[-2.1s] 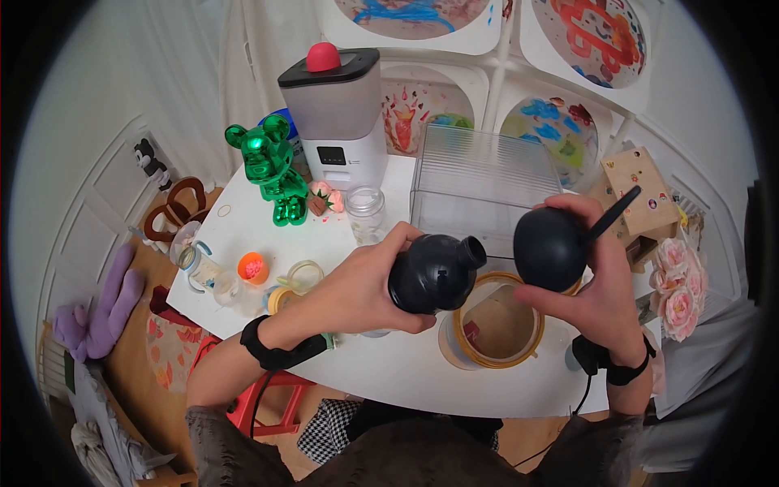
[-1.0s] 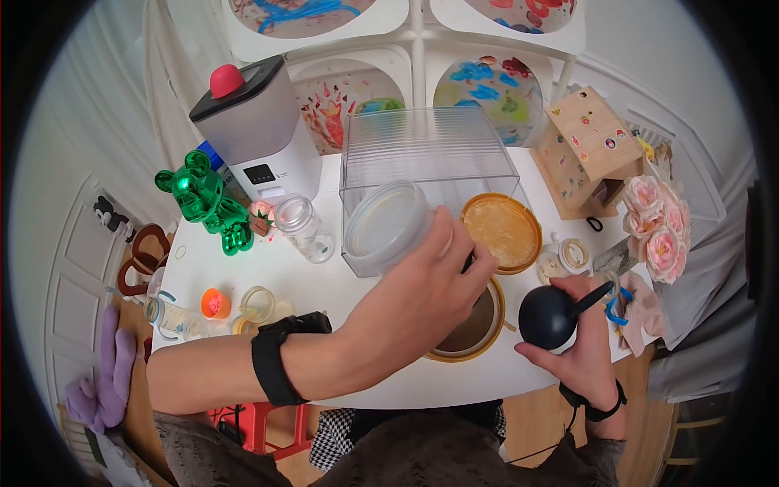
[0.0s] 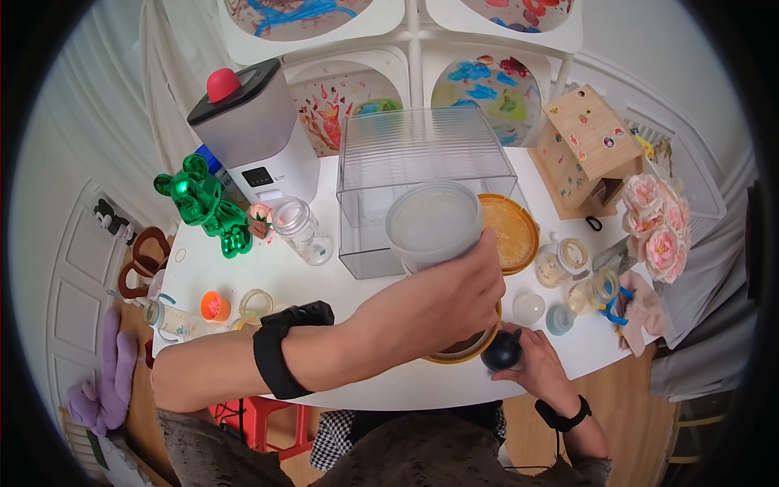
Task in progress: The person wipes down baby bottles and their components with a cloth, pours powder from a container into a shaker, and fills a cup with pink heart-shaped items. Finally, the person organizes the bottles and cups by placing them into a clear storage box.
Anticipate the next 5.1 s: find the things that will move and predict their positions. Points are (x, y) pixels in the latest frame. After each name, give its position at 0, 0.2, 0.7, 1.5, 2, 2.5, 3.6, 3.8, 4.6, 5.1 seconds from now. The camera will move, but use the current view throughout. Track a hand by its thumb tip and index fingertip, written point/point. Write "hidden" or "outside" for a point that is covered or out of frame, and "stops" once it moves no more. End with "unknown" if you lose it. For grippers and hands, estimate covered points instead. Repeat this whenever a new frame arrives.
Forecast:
black funnel top with spout: hidden hidden hidden hidden (454, 325) (440, 302) (445, 298) (459, 300) stops
black container section: hidden hidden hidden hidden hidden hidden (455, 294) (470, 297) stops
pink and grey stacked powder container: (436, 231) (444, 240) (464, 235) (514, 263) (498, 262) (505, 274) (514, 276) (526, 275) (520, 275) (525, 280)
left hand: (443, 297)/(475, 279) (442, 308)/(476, 292) (447, 301)/(492, 285) (458, 318)/(504, 291) (445, 312)/(473, 210) (458, 338)/(440, 195) (465, 348)/(451, 211) (423, 343)/(419, 266) (425, 347)/(408, 267) (422, 347)/(405, 268)
right hand: (497, 378)/(508, 330) (513, 379)/(540, 316) (457, 327)/(472, 242) (459, 336)/(475, 266) (464, 336)/(474, 273) (459, 334)/(476, 270) (467, 334)/(488, 274) (467, 336)/(490, 280) (461, 333)/(483, 280) (465, 337)/(485, 285)

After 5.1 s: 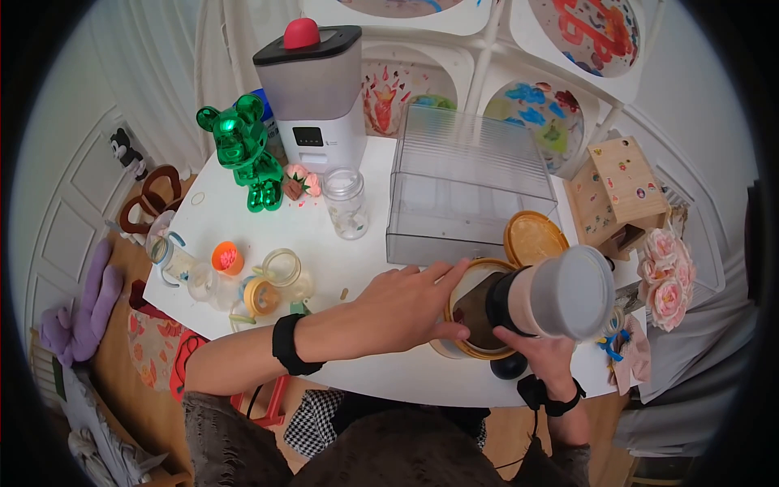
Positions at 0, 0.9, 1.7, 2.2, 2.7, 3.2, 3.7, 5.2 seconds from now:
black funnel top with spout: (495, 302) (503, 295) (506, 301) (504, 300) (505, 304) (503, 311) (516, 305) (504, 380)
black container section: (506, 301) (514, 294) (524, 299) (518, 299) (522, 302) (514, 313) (509, 333) (469, 409)
pink and grey stacked powder container: (560, 295) (567, 285) (581, 285) (574, 288) (576, 292) (567, 317) (495, 392) (431, 437)
left hand: (462, 338)/(458, 260) (464, 337)/(459, 259) (467, 336)/(462, 261) (465, 337)/(463, 261) (464, 337)/(462, 262) (467, 336)/(464, 261) (466, 372)/(470, 322) (469, 434)/(492, 351)
right hand: (495, 337)/(523, 292) (502, 334)/(528, 287) (511, 331)/(536, 282) (508, 332)/(534, 283) (509, 334)/(541, 274) (501, 353)/(536, 277) (506, 354)/(521, 341) (476, 442)/(502, 344)

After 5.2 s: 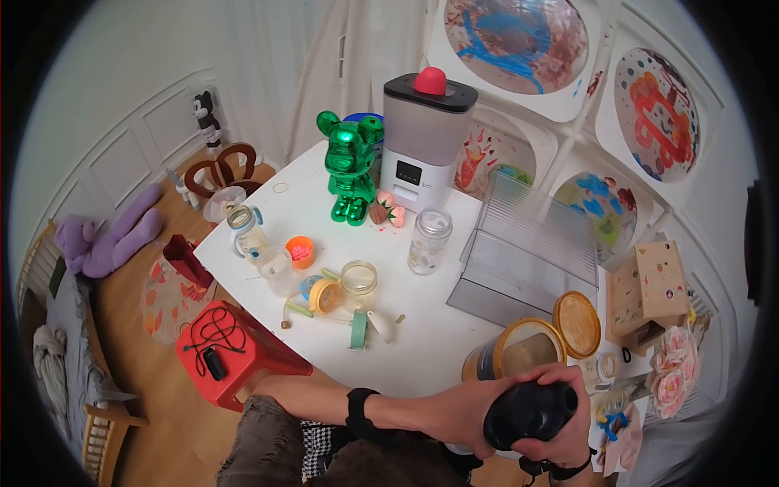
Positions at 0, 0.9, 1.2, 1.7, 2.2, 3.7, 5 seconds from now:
black funnel top with spout: (536, 409) (498, 426) (469, 441) (479, 427) (479, 426) (554, 441) (554, 431)
black container section: (502, 429) (468, 438) (438, 439) (436, 424) (441, 419) (448, 367) (459, 410)
pink and grey stacked powder container: (463, 448) hidden hidden hidden hidden (413, 397) hidden
left hand: (492, 453)/(526, 389) (459, 450)/(493, 396) (433, 464)/(469, 415) (436, 455)/(471, 402) (435, 451)/(474, 409) (443, 408)/(460, 355) (440, 433)/(472, 378)
right hand: (508, 451)/(544, 377) (473, 466)/(510, 384) (477, 471)/(465, 434) (469, 457)/(496, 405) (483, 455)/(475, 433) (541, 459)/(566, 430) (436, 430)/(478, 385)

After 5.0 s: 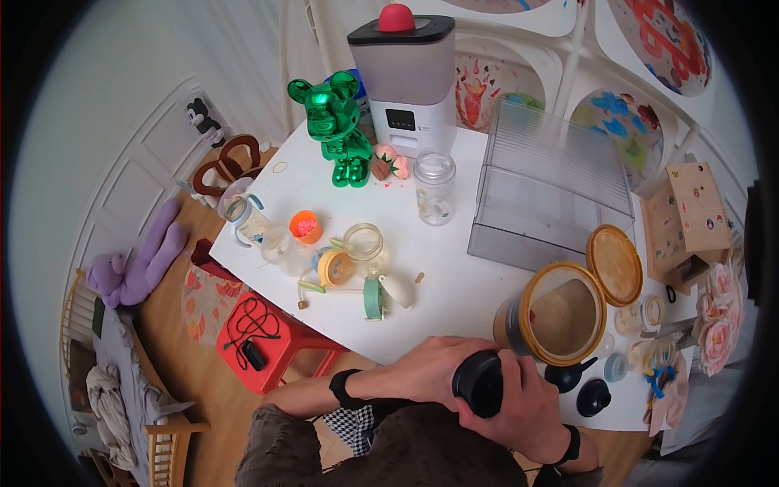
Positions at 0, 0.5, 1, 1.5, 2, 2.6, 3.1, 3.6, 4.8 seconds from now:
black funnel top with spout: (593, 397) (593, 397) (593, 397) (593, 397) (593, 397) (593, 397) (593, 397) (593, 397) (625, 391)
black container section: (482, 382) (480, 369) (473, 383) (475, 368) (473, 369) (494, 338) (462, 336) (458, 273) (453, 277)
left hand: (468, 406)/(498, 341) (462, 393)/(490, 346) (448, 400)/(494, 356) (466, 396)/(486, 331) (460, 383)/(483, 326) (456, 380)/(467, 293) (456, 369)/(471, 292) (463, 298)/(453, 240) (454, 376)/(463, 309)
right hand: (459, 406)/(502, 352) (462, 390)/(496, 341) (469, 414)/(458, 376) (460, 389)/(482, 346) (480, 397)/(454, 377) (481, 369)/(501, 307) (443, 383)/(481, 312) (576, 381)/(613, 347) (604, 409)/(640, 375)

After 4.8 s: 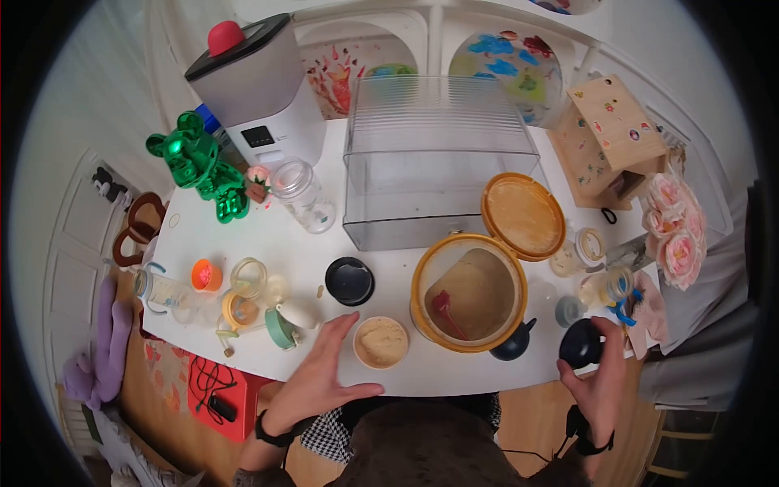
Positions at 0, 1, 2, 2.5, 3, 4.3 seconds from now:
black funnel top with spout: (582, 345) (394, 395) (413, 409) (433, 345) (449, 368) (449, 375)
pink and grey stacked powder container: (381, 342) (373, 392) (384, 408) (402, 368) (418, 383) (421, 371)
left hand: (378, 386)/(359, 317) (389, 420)/(385, 351) (389, 445)/(407, 365) (427, 401)/(407, 310) (448, 411)/(409, 320) (456, 403)/(415, 301)
right hand: (565, 367)/(595, 323) (402, 425)/(373, 380) (427, 455)/(399, 387) (408, 394)/(454, 300) (410, 421)/(409, 322) (435, 428)/(429, 309)

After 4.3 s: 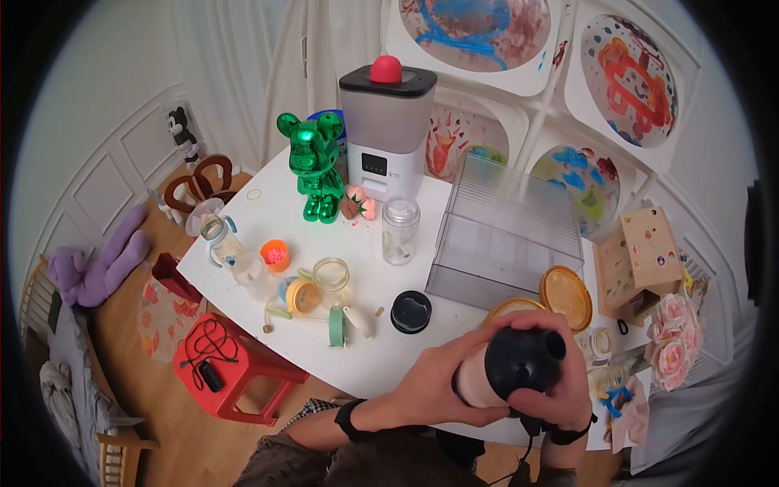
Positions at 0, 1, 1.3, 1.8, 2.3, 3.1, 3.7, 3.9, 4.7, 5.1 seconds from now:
black funnel top with spout: (523, 363) (523, 357) (518, 349) (536, 380) (539, 380) (550, 365) (541, 394) (535, 391) (490, 397) (426, 372)
pink and grey stacked powder container: (476, 381) (477, 380) (473, 376) (488, 402) (492, 399) (505, 392) (491, 403) (485, 398) (456, 409) (412, 387)
left hand: (500, 406)/(497, 324) (503, 401)/(496, 314) (505, 411)/(498, 322) (507, 441)/(517, 351) (509, 433)/(520, 348) (525, 414)/(522, 328) (508, 425)/(523, 350) (501, 424)/(513, 353) (478, 429)/(473, 363) (445, 405)/(428, 345)
right hand: (504, 401)/(519, 321) (498, 400)/(529, 314) (494, 394)/(525, 324) (512, 416)/(520, 345) (520, 415)/(547, 328) (521, 372)/(551, 324) (503, 425)/(544, 356) (503, 419)/(535, 355) (462, 404)/(486, 364) (419, 419)/(457, 347)

